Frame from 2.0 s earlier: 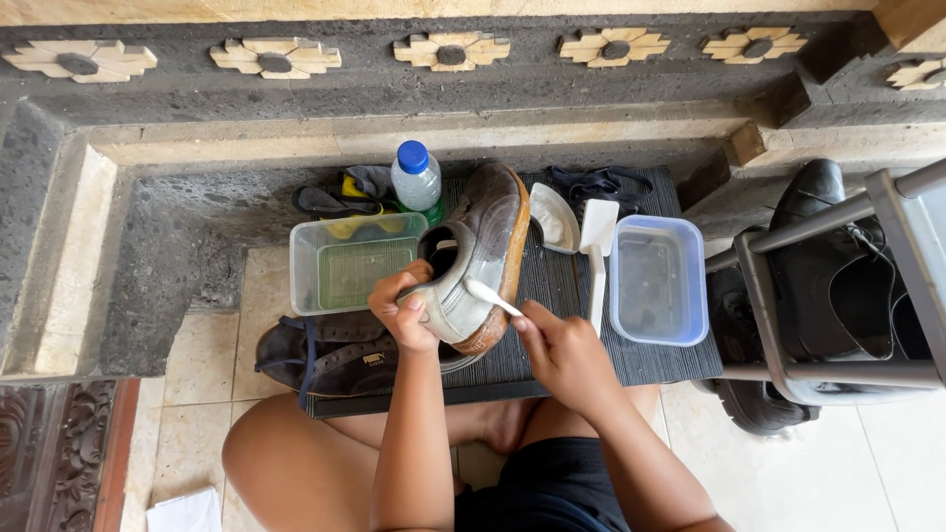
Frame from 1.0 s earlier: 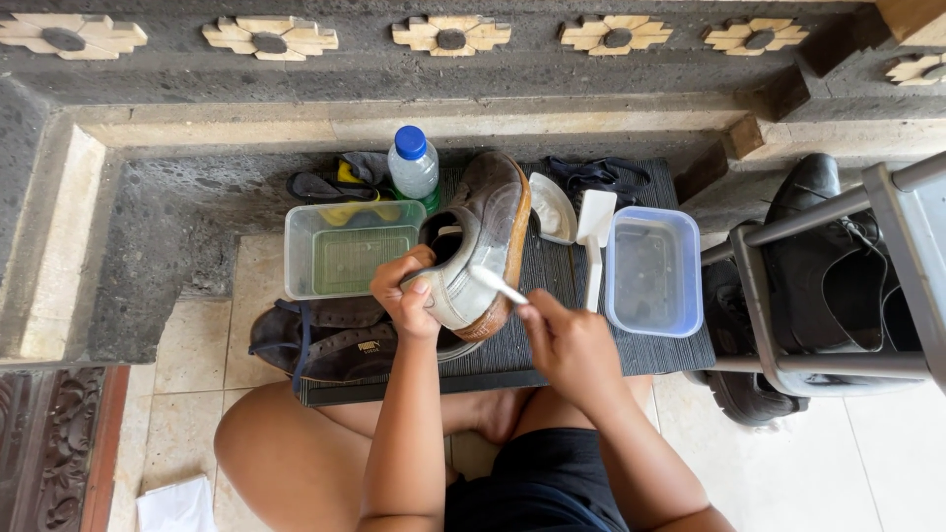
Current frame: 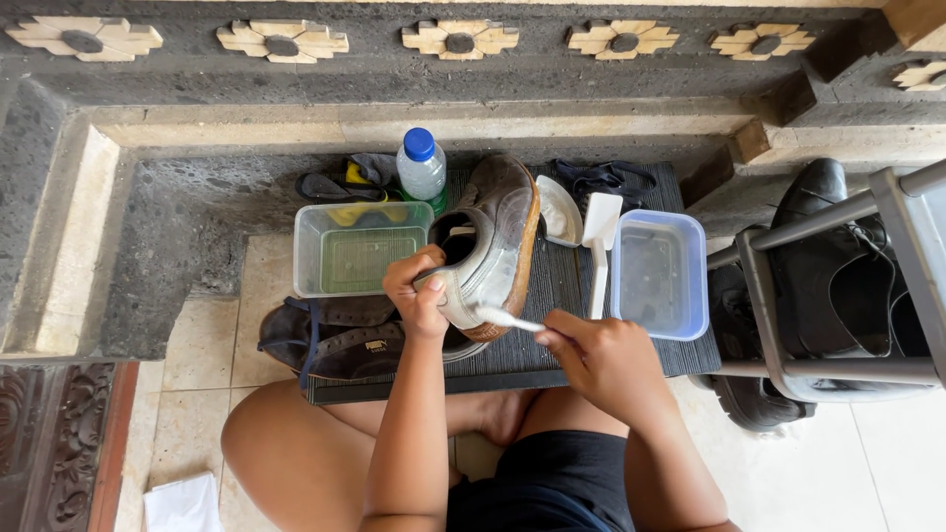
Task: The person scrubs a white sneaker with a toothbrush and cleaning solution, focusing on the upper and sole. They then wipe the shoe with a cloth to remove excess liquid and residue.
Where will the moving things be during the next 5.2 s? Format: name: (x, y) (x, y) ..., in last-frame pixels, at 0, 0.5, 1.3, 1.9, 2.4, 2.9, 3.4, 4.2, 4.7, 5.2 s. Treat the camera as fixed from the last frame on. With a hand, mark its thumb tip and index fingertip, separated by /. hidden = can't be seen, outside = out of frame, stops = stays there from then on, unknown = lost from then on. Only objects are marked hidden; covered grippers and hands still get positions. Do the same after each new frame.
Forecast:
white and purple toothbrush: (526, 325) (505, 323) (527, 314) (523, 309) (527, 288) (516, 301) (553, 270) (529, 287) (559, 275) (540, 280)
right hand: (545, 333)/(553, 344) (516, 334)/(524, 347) (537, 329)/(541, 350) (534, 322)/(538, 350) (541, 303)/(544, 327) (527, 316)/(535, 337) (560, 284)/(565, 311) (537, 297)/(544, 330) (568, 284)/(571, 319) (554, 289)/(554, 327)

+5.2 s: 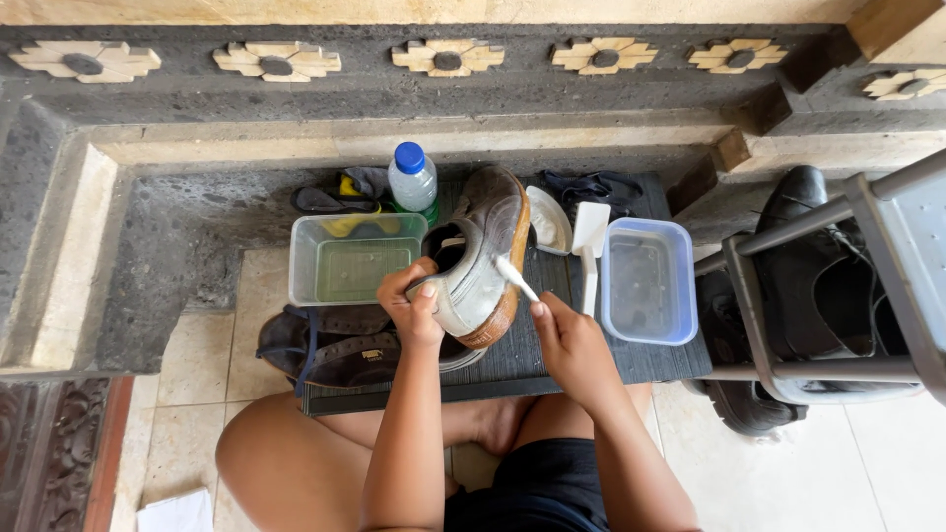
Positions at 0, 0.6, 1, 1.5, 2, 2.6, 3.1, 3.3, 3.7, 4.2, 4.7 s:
white and purple toothbrush: (529, 293) (518, 295) (510, 298) (529, 311) (520, 297) (513, 307) (536, 290) (522, 303) (535, 299) (530, 291) (540, 294)
left hand: (433, 284)/(427, 300) (442, 278)/(436, 302) (450, 276)/(443, 299) (462, 279)/(451, 301) (447, 280)/(439, 303) (449, 288)/(439, 311) (446, 289)/(436, 311) (441, 287)/(430, 307) (431, 287)/(425, 306) (428, 283)/(421, 304) (419, 284)/(414, 302)
right hand: (544, 301)/(544, 338) (528, 309)/(535, 329) (518, 313)/(521, 336) (540, 326)/(550, 351) (528, 308)/(538, 342) (521, 316)/(533, 349) (548, 300)/(560, 334) (533, 311)/(542, 347) (540, 306)/(557, 342) (540, 302)/(535, 323) (549, 305)/(541, 327)

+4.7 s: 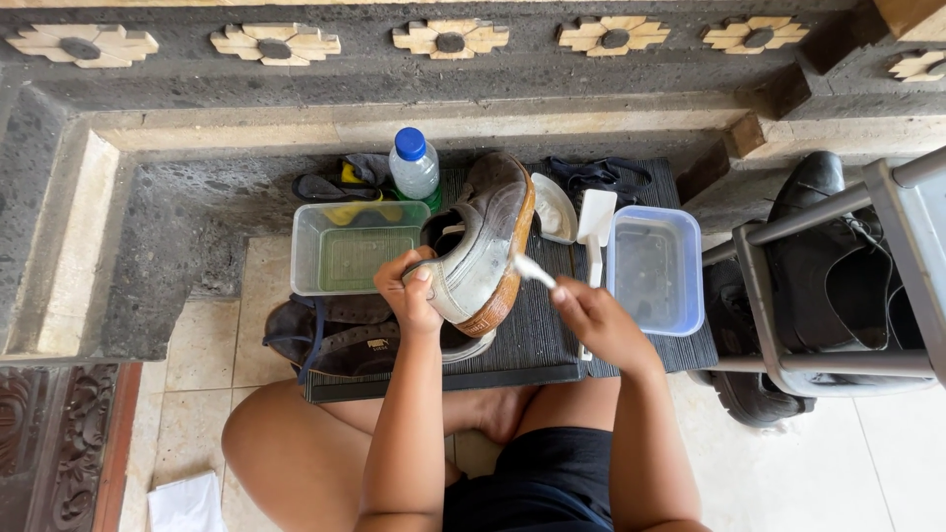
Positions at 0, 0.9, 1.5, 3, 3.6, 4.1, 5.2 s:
white and purple toothbrush: (548, 281) (534, 271) (498, 330) (540, 260) (530, 306) (528, 295) (645, 278)
left hand: (427, 270)/(421, 288) (423, 271)/(416, 290) (425, 272)/(421, 291) (439, 272)/(436, 290) (441, 274)/(436, 292) (458, 271)/(452, 291) (414, 261)/(415, 282)
right hand: (558, 292)/(549, 314) (542, 277)/(538, 305) (507, 328)/(521, 349) (548, 267)/(561, 303) (536, 309)/(556, 332) (534, 301)/(543, 319) (655, 296)/(651, 286)

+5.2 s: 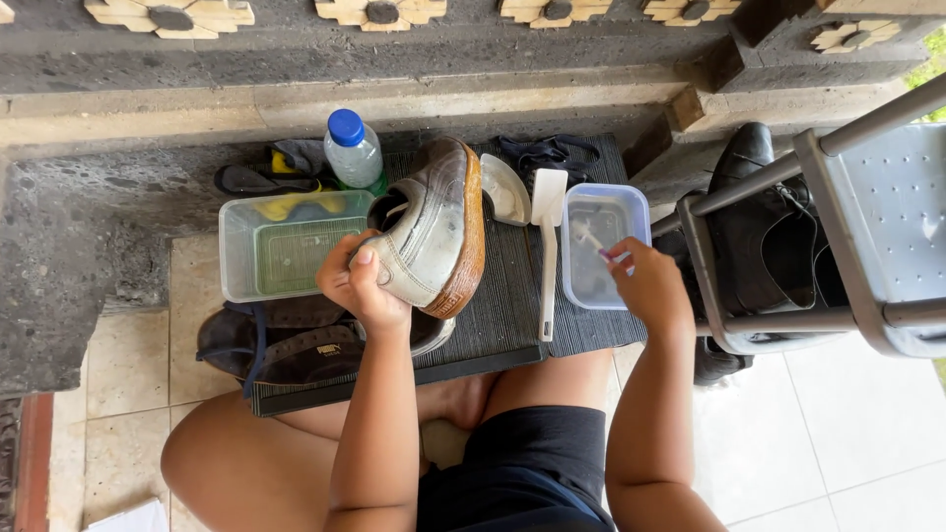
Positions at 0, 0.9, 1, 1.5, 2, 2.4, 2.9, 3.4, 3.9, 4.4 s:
white and grey sneaker with gum sole: (430, 229) (423, 229) (424, 230) (423, 228) (424, 230) (428, 228) (434, 215) (444, 141) (441, 132) (435, 142)
white and purple toothbrush: (603, 253) (540, 202) (536, 210) (528, 199) (529, 202) (529, 204) (532, 200) (532, 208) (534, 170) (513, 192)
left hand: (370, 252)/(372, 274) (357, 253)/(366, 271) (357, 254)/(365, 273) (353, 254)/(362, 273) (356, 256)/(364, 277) (365, 249)/(375, 270) (399, 238)/(385, 215) (421, 179)/(397, 125) (427, 159)/(392, 109) (401, 152)/(387, 122)
right hand: (614, 270)/(609, 261) (554, 215)/(550, 205) (544, 222)/(538, 213) (538, 207)/(531, 197) (542, 212)/(534, 202) (543, 214)/(535, 205) (546, 210)/(538, 200) (544, 216)/(538, 208) (551, 202)/(544, 171) (526, 206)/(517, 182)

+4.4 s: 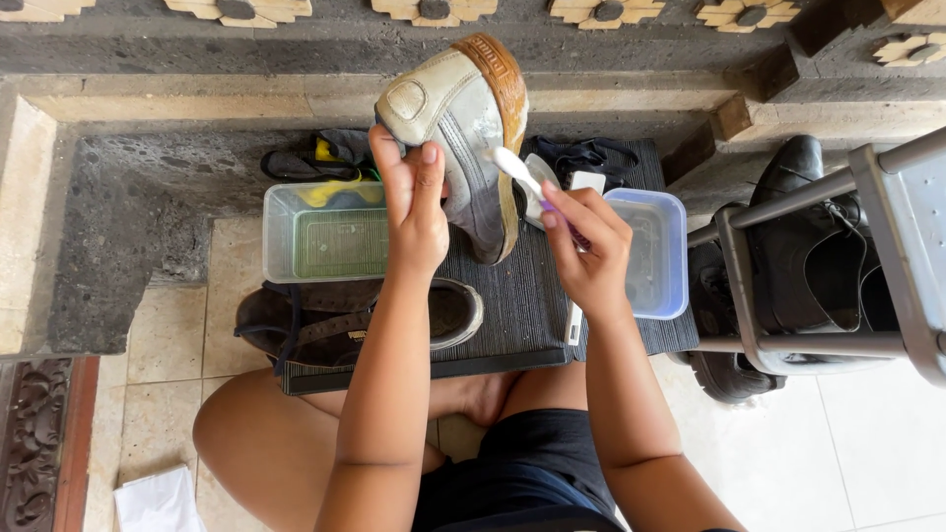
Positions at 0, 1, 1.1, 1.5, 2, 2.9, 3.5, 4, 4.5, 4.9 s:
white and grey sneaker with gum sole: (464, 139) (480, 142) (484, 142) (480, 139) (491, 137) (476, 112) (479, 109) (478, 129) (472, 131) (467, 132)
white and purple toothbrush: (538, 192) (536, 188) (539, 149) (526, 195) (530, 185) (505, 145) (497, 121) (533, 126) (530, 117) (515, 155)
left hand: (431, 146)/(419, 116) (441, 143)/(433, 104) (447, 143)/(443, 111) (442, 122)/(440, 88) (452, 126)/(453, 98) (436, 94)/(438, 81) (442, 89)/(441, 85) (439, 93)/(442, 89) (425, 97)/(426, 87) (418, 98)/(420, 79)
right hand: (550, 207)/(543, 182) (540, 220)/(547, 192) (540, 190)/(551, 160) (523, 223)/(532, 200) (529, 214)/(540, 188) (508, 179)/(511, 153) (502, 157)/(503, 129) (534, 165)/(540, 133) (530, 156)/(537, 128) (522, 190)/(523, 166)

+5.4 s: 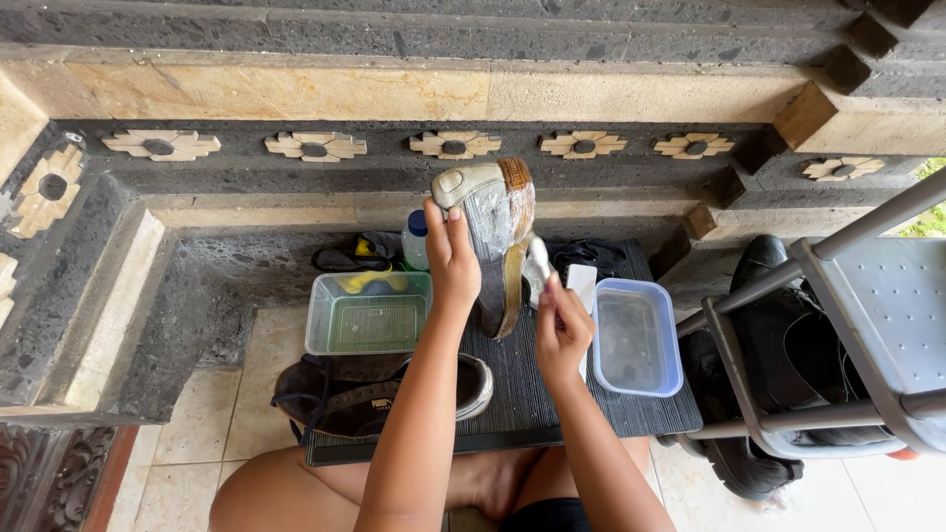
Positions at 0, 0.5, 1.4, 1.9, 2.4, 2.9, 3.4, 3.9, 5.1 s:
white and purple toothbrush: (547, 272) (535, 262) (556, 243) (557, 239) (550, 259) (546, 258) (528, 266) (516, 269) (503, 246)
left hand: (453, 214)/(456, 206) (447, 212)/(448, 195) (446, 212)/(443, 193) (447, 219)/(442, 199) (454, 224)/(460, 209) (453, 222)/(461, 216) (458, 219)/(458, 212) (461, 218)/(459, 207) (423, 243)/(452, 182)
right hand: (546, 295)/(552, 275) (552, 271)/(542, 257) (572, 249)/(559, 239) (572, 246)/(562, 233) (571, 266)/(556, 256) (571, 272)/(555, 256) (547, 288)/(535, 271) (532, 296)/(525, 278) (520, 275)/(509, 253)

